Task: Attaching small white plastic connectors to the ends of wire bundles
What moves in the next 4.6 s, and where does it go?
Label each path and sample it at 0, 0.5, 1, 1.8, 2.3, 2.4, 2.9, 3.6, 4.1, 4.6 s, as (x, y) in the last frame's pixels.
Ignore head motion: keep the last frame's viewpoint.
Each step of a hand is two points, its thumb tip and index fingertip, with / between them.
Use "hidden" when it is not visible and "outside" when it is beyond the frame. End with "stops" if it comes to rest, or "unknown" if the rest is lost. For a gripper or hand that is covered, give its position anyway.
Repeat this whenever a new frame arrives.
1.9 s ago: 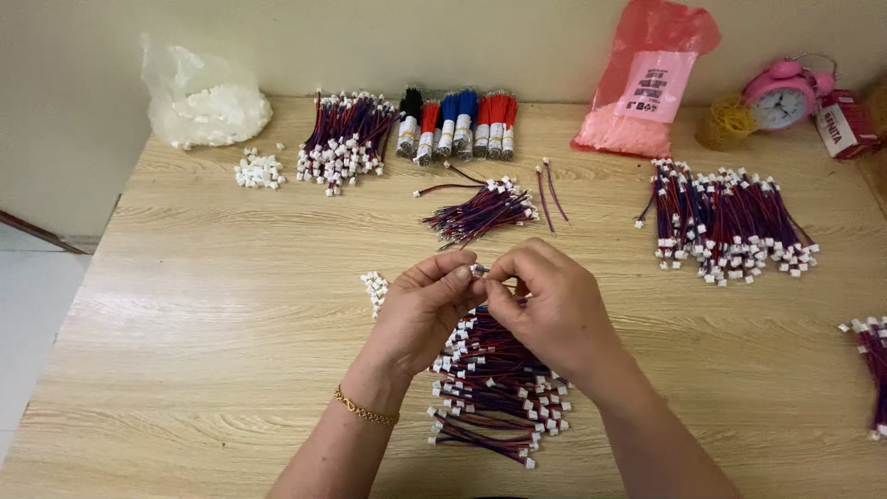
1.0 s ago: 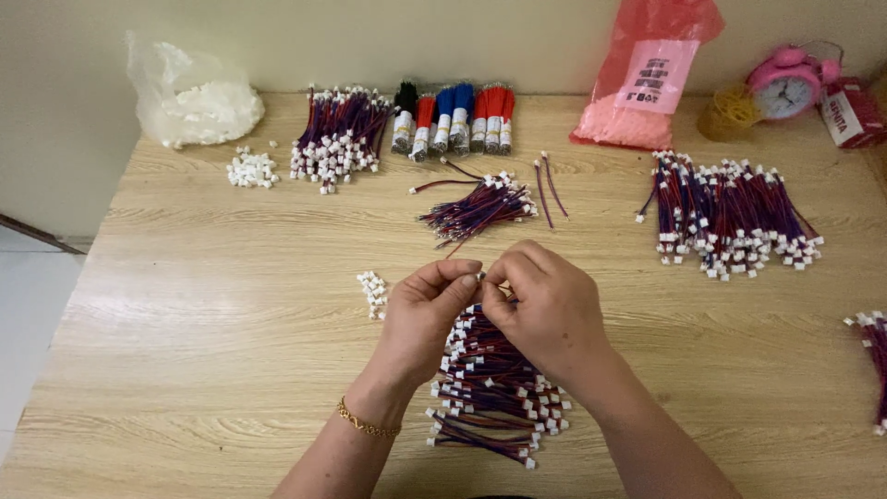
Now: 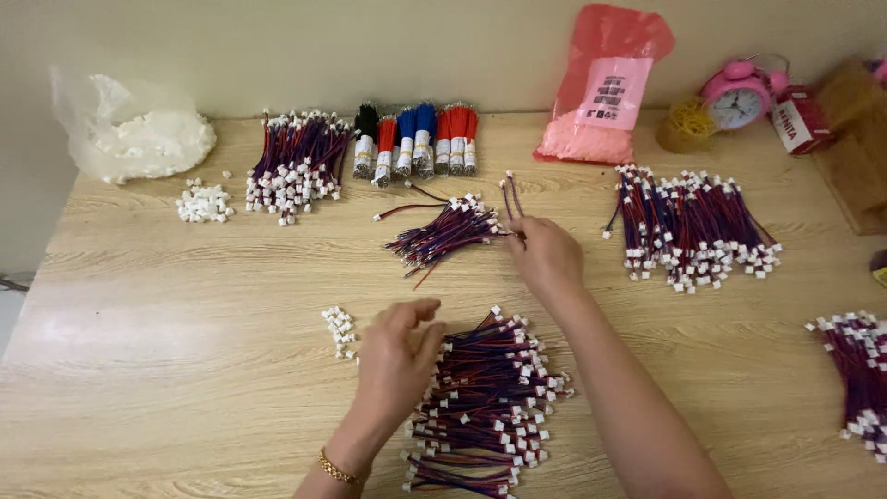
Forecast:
red and blue wire pair with white connectors: (488, 236) (490, 292) (479, 303) (451, 306) (444, 305) (441, 310) (458, 326) (447, 329) (439, 340) (439, 334)
left hand: (438, 326)/(438, 307) (483, 293)/(495, 274) (410, 310)/(417, 308) (411, 308)/(422, 300) (424, 307)/(433, 309) (417, 311)/(430, 315) (339, 325)/(338, 308) (318, 321)/(316, 315) (413, 332)/(413, 315) (418, 329)/(420, 315)
right hand: (507, 238)/(510, 227) (501, 291)/(498, 289) (539, 305)/(546, 305) (461, 312)/(459, 315) (454, 304)/(451, 310) (450, 310)/(448, 291) (457, 333)/(455, 330) (450, 333)/(451, 333) (439, 345)/(447, 347) (438, 339)/(450, 344)

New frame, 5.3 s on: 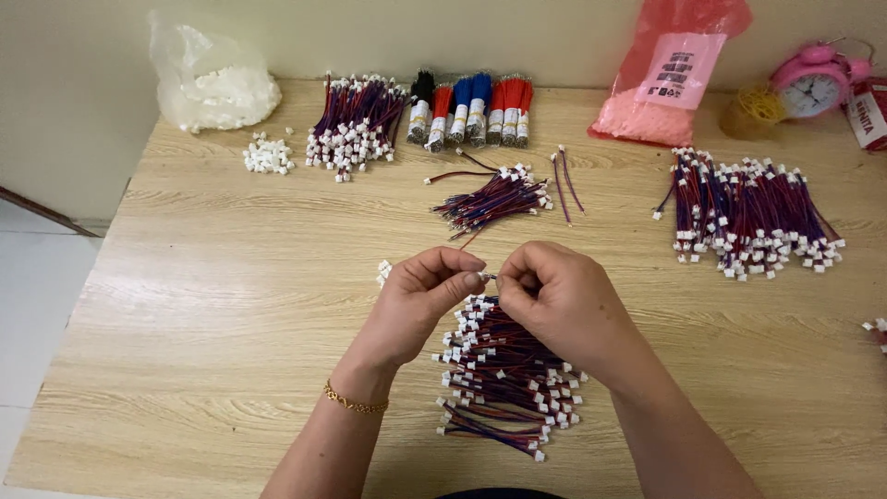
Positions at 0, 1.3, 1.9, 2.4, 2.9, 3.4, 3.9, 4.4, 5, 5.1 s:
red and blue wire pair with white connectors: (496, 277) (495, 278) (496, 270) (498, 270) (501, 274) (499, 274) (514, 284) (512, 275) stops
left hand: (476, 277)/(478, 266) (484, 279)/(486, 271) (485, 271)/(486, 263) (480, 267)/(483, 257) (482, 272)/(484, 266) (491, 278)/(493, 269) (483, 294)/(489, 295) (487, 284)/(486, 266) (486, 237)/(486, 207) (500, 227)/(495, 192)
right hand: (497, 282)/(506, 287) (495, 281)/(503, 292) (502, 272)/(494, 273) (499, 279)/(505, 286) (507, 275)/(516, 287) (501, 270)/(510, 281) (544, 200)/(546, 189) (533, 199)/(529, 187) (552, 200)/(549, 185) (560, 196)/(555, 185)

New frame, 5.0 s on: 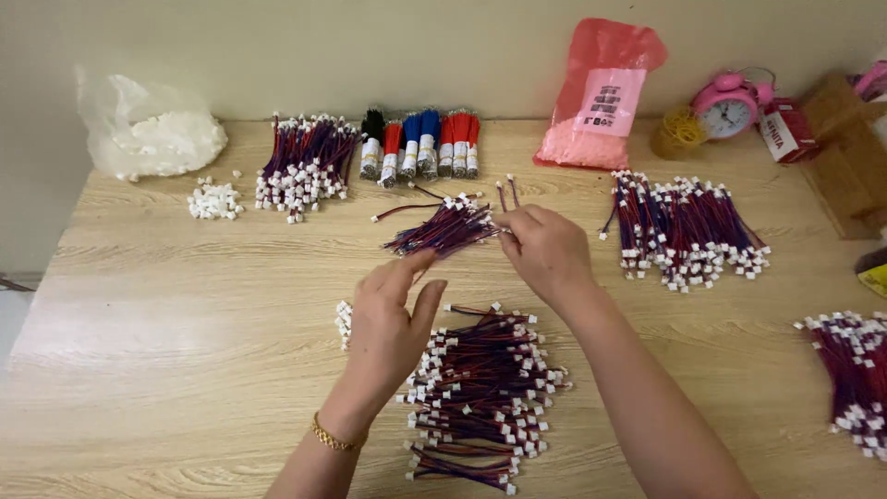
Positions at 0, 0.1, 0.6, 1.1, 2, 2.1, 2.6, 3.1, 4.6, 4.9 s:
red and blue wire pair with white connectors: (474, 236) (477, 246) (485, 270) (483, 272) (456, 288) (454, 290) (446, 286) (414, 352) (448, 325) (448, 324)
left hand: (441, 284)/(438, 254) (453, 274)/(445, 240) (483, 272)/(490, 271) (425, 285)/(432, 287) (418, 282)/(431, 279) (428, 290)/(436, 285) (419, 287)/(431, 290) (394, 352)/(401, 361) (421, 308)/(425, 315) (431, 319)/(439, 316)
right hand: (504, 237)/(499, 224) (509, 236)/(504, 227) (487, 270)/(481, 267) (524, 278)/(527, 240) (460, 295)/(461, 295) (459, 300)/(460, 299) (455, 292)/(453, 278) (419, 350)/(420, 357) (451, 330)/(456, 330) (446, 329)/(453, 333)

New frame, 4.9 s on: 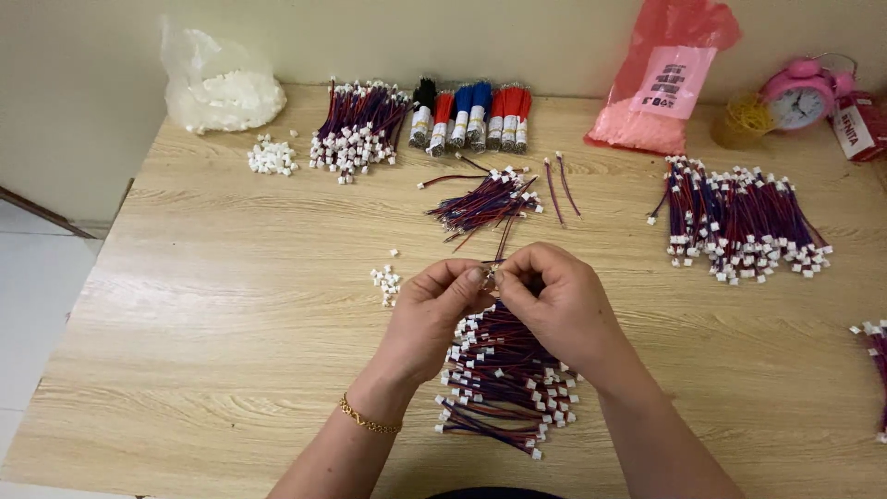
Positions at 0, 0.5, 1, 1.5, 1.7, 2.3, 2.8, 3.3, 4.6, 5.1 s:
left hand: (479, 269)/(485, 269) (472, 267)/(482, 271) (479, 270)/(487, 275) (465, 261)/(477, 265) (463, 257)/(477, 261) (467, 257)/(481, 265) (473, 259)/(482, 267) (485, 257)/(494, 264) (474, 251)/(474, 249) (479, 260)/(475, 254)

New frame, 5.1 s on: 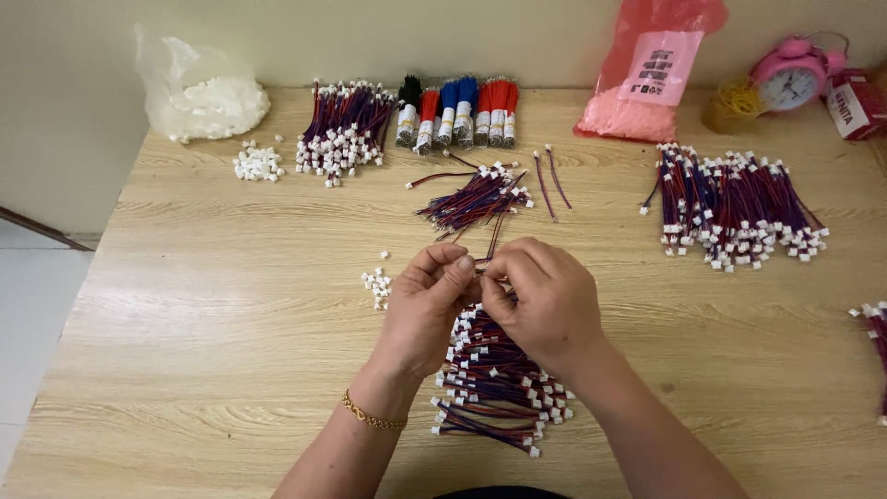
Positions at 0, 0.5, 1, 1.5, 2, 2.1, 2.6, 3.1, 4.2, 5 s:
red and blue wire pair with white connectors: (484, 268) (486, 271) (486, 270) (490, 272) (496, 297) (496, 297) (499, 300) hidden hidden hidden
red and blue wire pair with white connectors: (480, 259) (480, 259) (480, 259) (480, 259) (480, 259) (480, 259) (472, 263) (473, 257) (493, 263) (448, 265)
left hand: (467, 261)/(463, 255) (472, 260)/(467, 251) (474, 263)/(468, 252) (474, 263)/(471, 252) (467, 313)/(467, 309) (463, 311)/(463, 305) (465, 302)/(467, 296) (454, 295)/(454, 287) (441, 271)/(445, 274) (442, 261)/(453, 260)
right hand: (490, 265)/(494, 281) (491, 266)/(500, 279) (491, 271)/(499, 280) (502, 267)/(503, 263) (507, 268)/(508, 251) (507, 270)/(508, 255) (497, 283)/(505, 276) (500, 262)/(506, 257) (543, 260)/(544, 232) (481, 263)/(482, 268)

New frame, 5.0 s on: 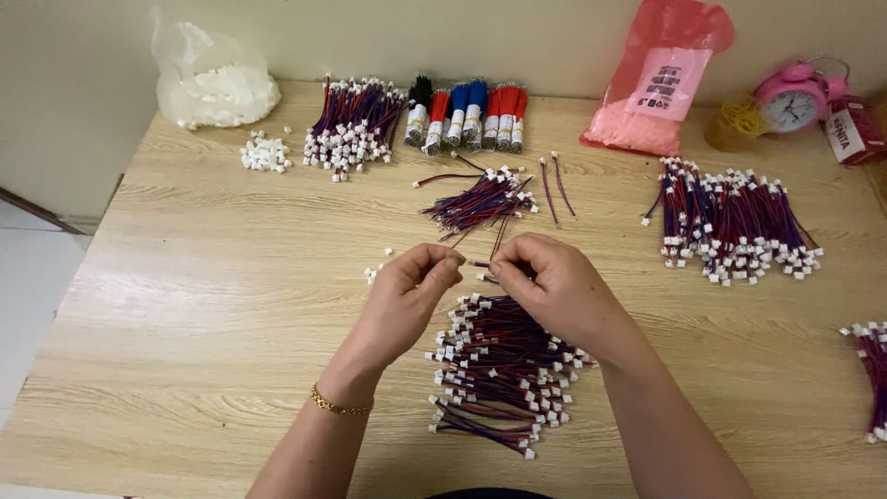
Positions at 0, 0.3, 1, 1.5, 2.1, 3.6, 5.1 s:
red and blue wire pair with white connectors: (486, 265) (483, 269) (465, 279) (474, 278) (482, 278) (490, 275) (496, 275)
small white plastic connector: hidden hidden hidden hidden (461, 270) (480, 274) (482, 274)
left hand: (455, 262)/(465, 263) (465, 266)/(469, 272) (451, 289)/(455, 284) (393, 260)/(387, 254) (452, 267)/(464, 256) (474, 271)/(479, 273) (475, 271)/(479, 264)
right hand: (494, 267)/(494, 272) (492, 273)/(492, 277) (483, 286)/(481, 287) (486, 281)/(486, 285) (491, 279)/(491, 285) (493, 277)/(492, 279) (492, 275)/(497, 286)

